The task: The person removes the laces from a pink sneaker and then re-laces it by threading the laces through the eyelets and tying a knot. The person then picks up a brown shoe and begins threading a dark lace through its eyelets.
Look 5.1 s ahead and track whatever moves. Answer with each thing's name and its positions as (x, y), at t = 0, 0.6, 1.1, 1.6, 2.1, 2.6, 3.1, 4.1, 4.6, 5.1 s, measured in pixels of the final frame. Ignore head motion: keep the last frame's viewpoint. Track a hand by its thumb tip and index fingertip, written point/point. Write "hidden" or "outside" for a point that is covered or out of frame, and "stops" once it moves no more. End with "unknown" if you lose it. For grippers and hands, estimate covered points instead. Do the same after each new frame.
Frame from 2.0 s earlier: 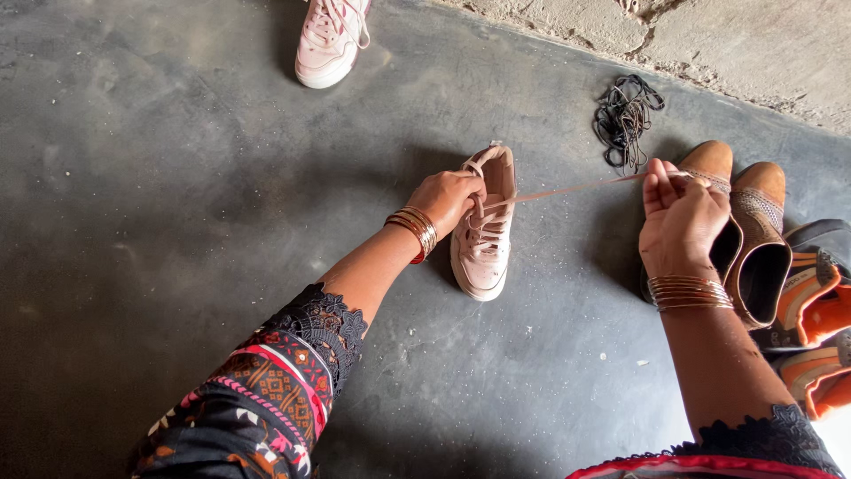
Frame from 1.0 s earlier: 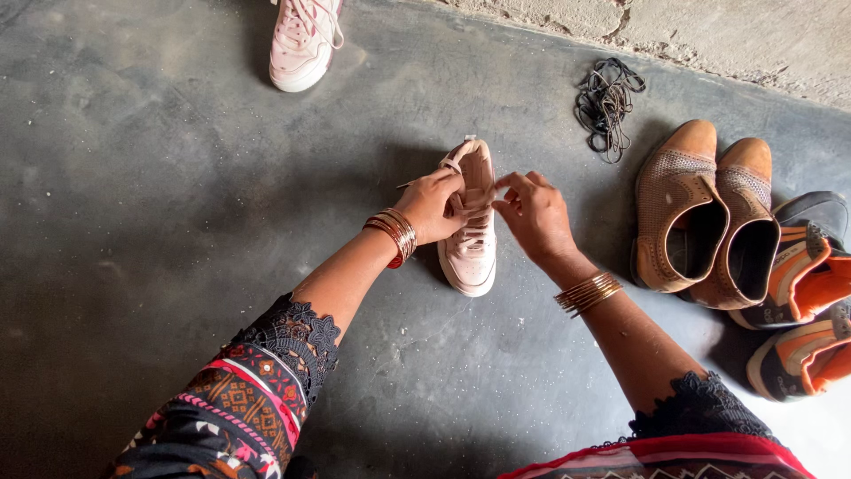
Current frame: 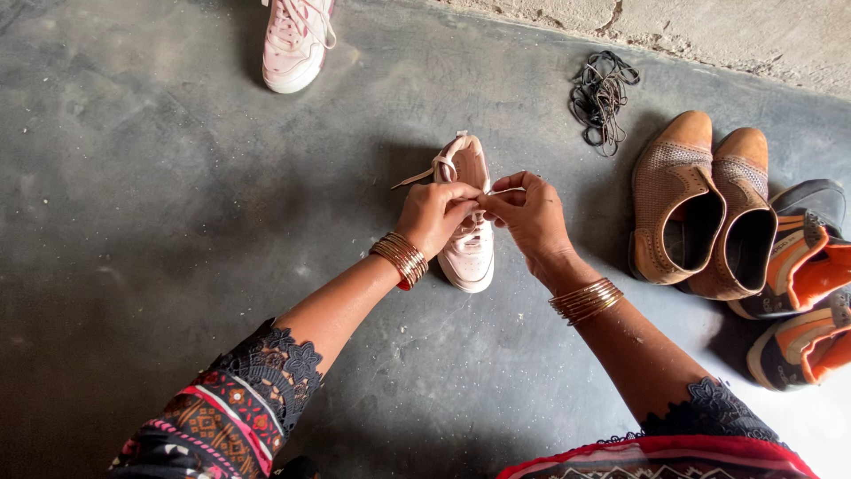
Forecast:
pink shoelace: (473, 206) (475, 210) (480, 213) (478, 215) (476, 216) (469, 209) (469, 208) (460, 203) (455, 203) (459, 209)
left hand: (477, 202)/(481, 194) (471, 197)/(470, 200) (475, 198)/(473, 202) (477, 192)/(473, 197) (476, 190)/(476, 182) (463, 166)/(471, 149) (454, 200)/(464, 185) (466, 178)/(455, 195) (431, 187)/(437, 190) (438, 198)/(453, 181)
right hand: (485, 199)/(494, 191) (487, 199)/(495, 194) (485, 201)/(486, 198) (484, 202)/(486, 197) (495, 188)/(492, 190) (612, 164)/(607, 164) (696, 159)/(694, 160) (494, 182)/(481, 187) (484, 207)/(477, 208) (481, 206)/(473, 180)

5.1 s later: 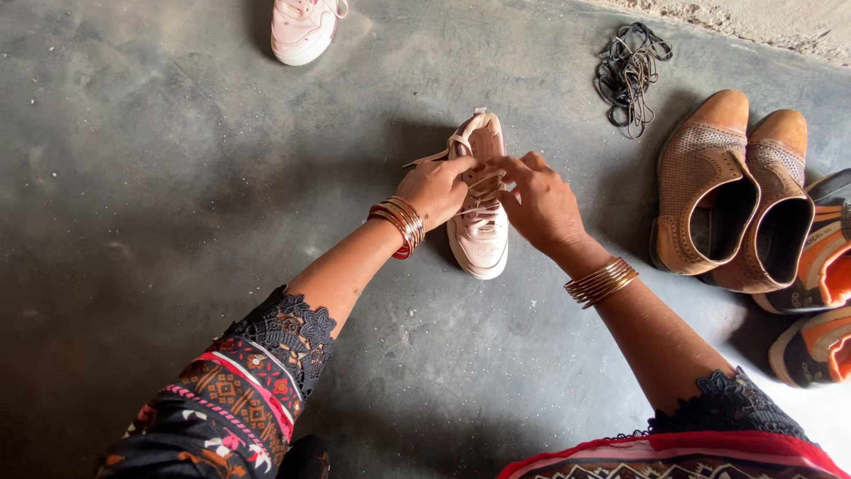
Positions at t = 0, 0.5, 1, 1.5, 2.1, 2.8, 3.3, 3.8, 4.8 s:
pink shoelace: (479, 196) (480, 196) (483, 197) (484, 199) (490, 194) (491, 177) (499, 184) (517, 150) (491, 182)
left hand: (457, 183)/(473, 166) (453, 179)/(467, 174) (462, 167)/(471, 173) (447, 197)/(447, 205) (492, 194)/(470, 177) (477, 180)/(476, 172) (479, 183)/(473, 169) (514, 178)/(517, 126) (510, 163)/(498, 163)
right hand: (501, 192)/(494, 165) (506, 199)/(508, 171) (509, 200)/(513, 184) (514, 202)/(517, 184) (517, 174)/(517, 162) (517, 153)/(525, 148) (540, 155)/(529, 152) (552, 115)/(553, 113) (506, 172)/(510, 152)

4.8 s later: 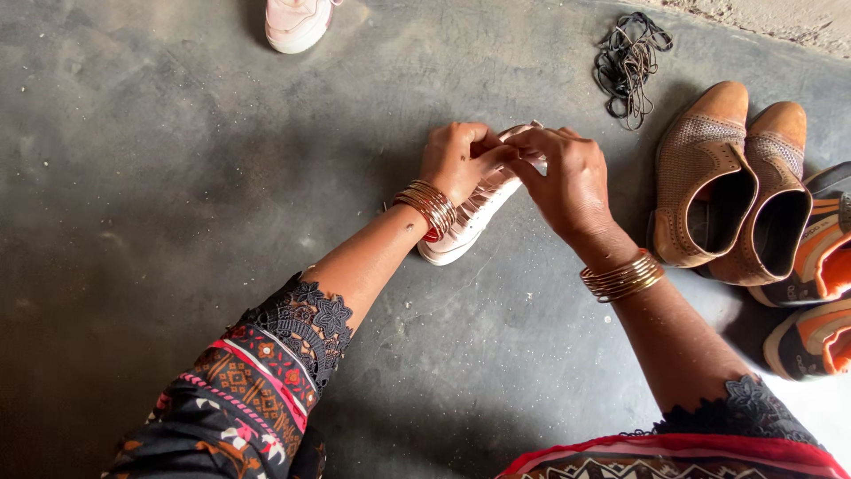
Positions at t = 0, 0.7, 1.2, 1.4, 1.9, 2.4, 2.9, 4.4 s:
pink sneaker: (484, 194) (482, 198) (481, 199) (480, 198) (479, 201) (474, 198) (463, 190) (509, 177)
pink shoelace: (492, 170) (483, 183) (480, 185) (478, 185) (478, 188) (461, 185) (458, 188) (507, 173)
left hand: (512, 150)/(499, 150) (484, 170)/(480, 157) (473, 168)/(483, 157) (477, 168)/(483, 157) (476, 161)/(477, 162) (287, 110)/(288, 106) (442, 157)/(446, 139) (532, 147)/(525, 155)
right hand: (508, 160)/(512, 139) (503, 170)/(506, 158) (490, 175)/(492, 166) (491, 174)/(495, 167) (498, 176)/(503, 158) (528, 188)/(524, 156) (482, 202)/(482, 171) (428, 209)/(422, 195)

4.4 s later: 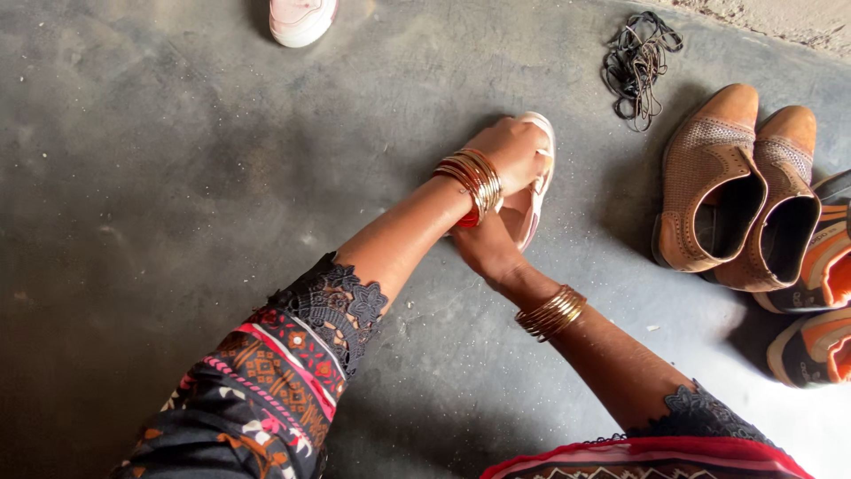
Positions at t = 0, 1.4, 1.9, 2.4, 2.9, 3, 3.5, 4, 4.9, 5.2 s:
pink sneaker: (521, 184) (523, 211) (533, 205) (539, 214) (528, 216) (530, 216) (535, 222) (540, 232) (537, 225) (522, 223)
pink shoelace: (519, 180) (531, 199) (544, 198) (545, 207) (533, 210) (533, 209) (523, 210) (536, 220) (539, 218) (516, 215)
left hand: (545, 155)/(537, 162) (503, 215)/(498, 183) (505, 209)/(507, 206) (513, 228)/(521, 203) (494, 218)/(488, 210) (495, 219)/(487, 210) (502, 226)/(505, 215) (513, 228)/(520, 216) (528, 208)/(520, 208) (510, 214)/(513, 209)
right hand: (440, 213)/(434, 200) (565, 242)/(585, 220) (547, 233)/(567, 214) (554, 229)/(583, 213) (531, 246)/(555, 231) (532, 247)/(554, 233) (594, 219)/(618, 172) (565, 242)/(568, 200) (565, 238)/(572, 194) (667, 180)/(668, 125)

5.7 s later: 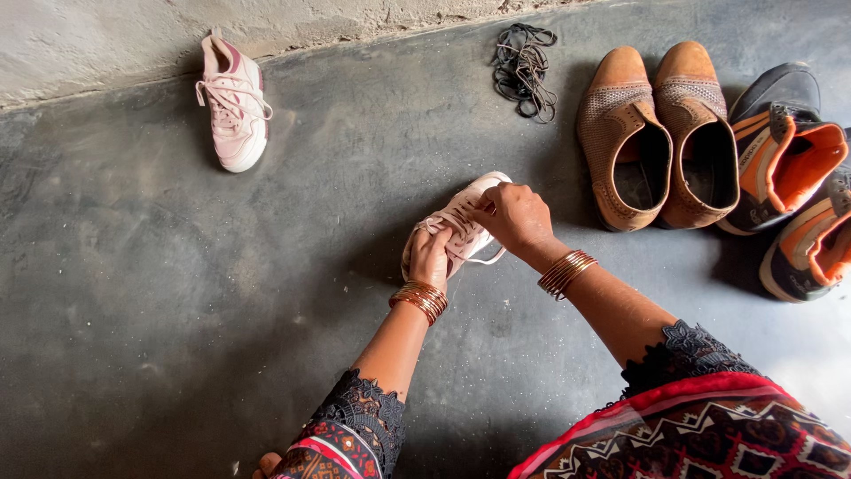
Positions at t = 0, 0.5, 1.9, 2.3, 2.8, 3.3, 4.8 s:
left hand: (446, 227)/(449, 218) (451, 228)/(454, 225) (455, 231)/(453, 232) (456, 231)/(457, 227) (454, 227)/(452, 217) (457, 228)/(455, 221) (463, 231)/(463, 222)
right hand: (477, 214)/(485, 211) (478, 207)/(470, 208) (485, 213)/(489, 215) (481, 208)/(483, 212) (481, 221)/(482, 210) (476, 221)/(483, 221) (467, 218)/(481, 230)

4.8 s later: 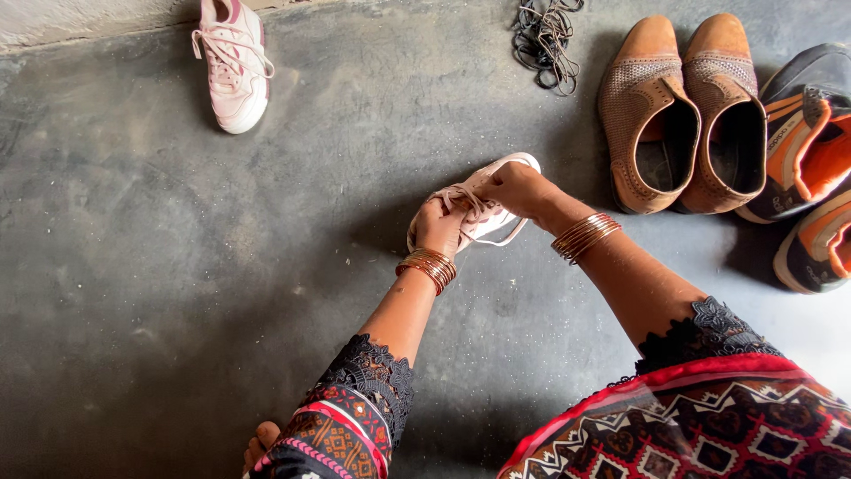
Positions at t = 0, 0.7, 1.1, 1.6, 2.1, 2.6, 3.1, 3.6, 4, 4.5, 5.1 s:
pink sneaker: (473, 206) (476, 205) (474, 200) (474, 202) (477, 192) (483, 183) (482, 178) (485, 179) (486, 175) stops
pink shoelace: (468, 202) (473, 200) (470, 195) (471, 197) (473, 183) (486, 176) (480, 169) (487, 168) stops
left hand: (468, 204)/(468, 195) (469, 203)/(471, 198) (467, 204)/(467, 193) (471, 203)/(471, 190) (474, 184)/(479, 179) (472, 173)/(463, 176) (474, 171)/(464, 166) (483, 172)/(467, 162) (482, 169)/(467, 159) (489, 174)/(473, 154) (490, 168)/(475, 153)
right hand: (476, 189)/(489, 203) (495, 184)/(492, 194) (494, 187)/(493, 178) (484, 190)/(487, 181) (493, 172)/(485, 176) (505, 157)/(500, 163) (493, 181)/(498, 157) (509, 157)/(499, 163) (504, 151)/(506, 160) (510, 145)/(513, 141) (498, 166)/(499, 165)

